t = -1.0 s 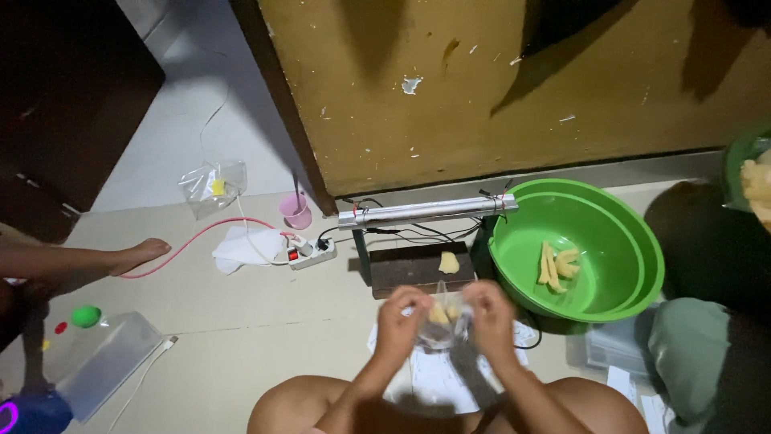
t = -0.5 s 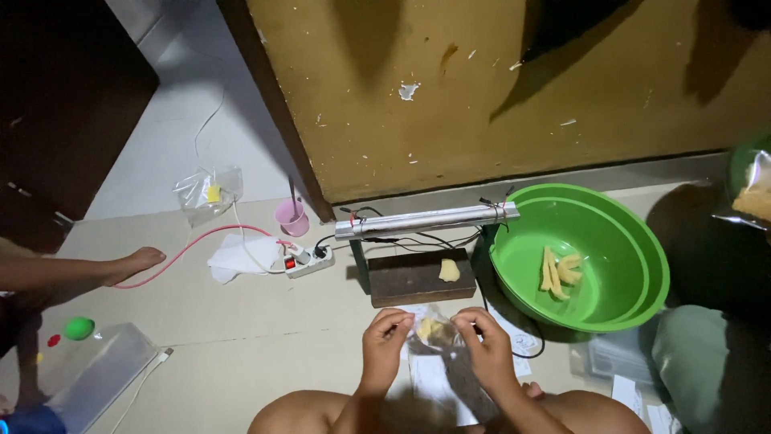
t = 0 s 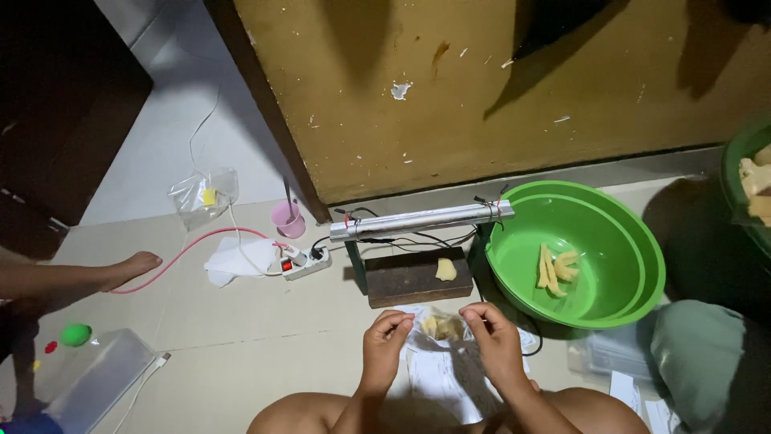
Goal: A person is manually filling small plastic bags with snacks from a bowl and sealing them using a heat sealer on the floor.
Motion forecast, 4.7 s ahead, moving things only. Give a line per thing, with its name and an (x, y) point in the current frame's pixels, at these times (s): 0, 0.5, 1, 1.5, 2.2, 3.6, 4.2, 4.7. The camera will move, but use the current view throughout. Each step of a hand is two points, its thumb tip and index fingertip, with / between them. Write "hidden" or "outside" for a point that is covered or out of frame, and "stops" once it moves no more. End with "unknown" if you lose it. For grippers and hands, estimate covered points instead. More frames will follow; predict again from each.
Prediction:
small clear plastic bag of yellow snacks: (441, 329) (441, 332) (441, 333) (441, 334) (442, 334) (444, 329) (444, 315) (424, 295)
left hand: (411, 322)/(415, 318) (411, 322)/(415, 317) (410, 321)/(415, 318) (410, 321)/(415, 317) (411, 323)/(415, 316) (417, 323)/(421, 322) (422, 305)/(425, 300) (405, 289)/(409, 283)
right hand: (468, 313)/(461, 316) (469, 313)/(460, 317) (469, 313)/(460, 316) (468, 313)/(461, 317) (468, 313)/(461, 316) (477, 305)/(466, 310) (479, 309)/(469, 295) (454, 275)/(449, 271)

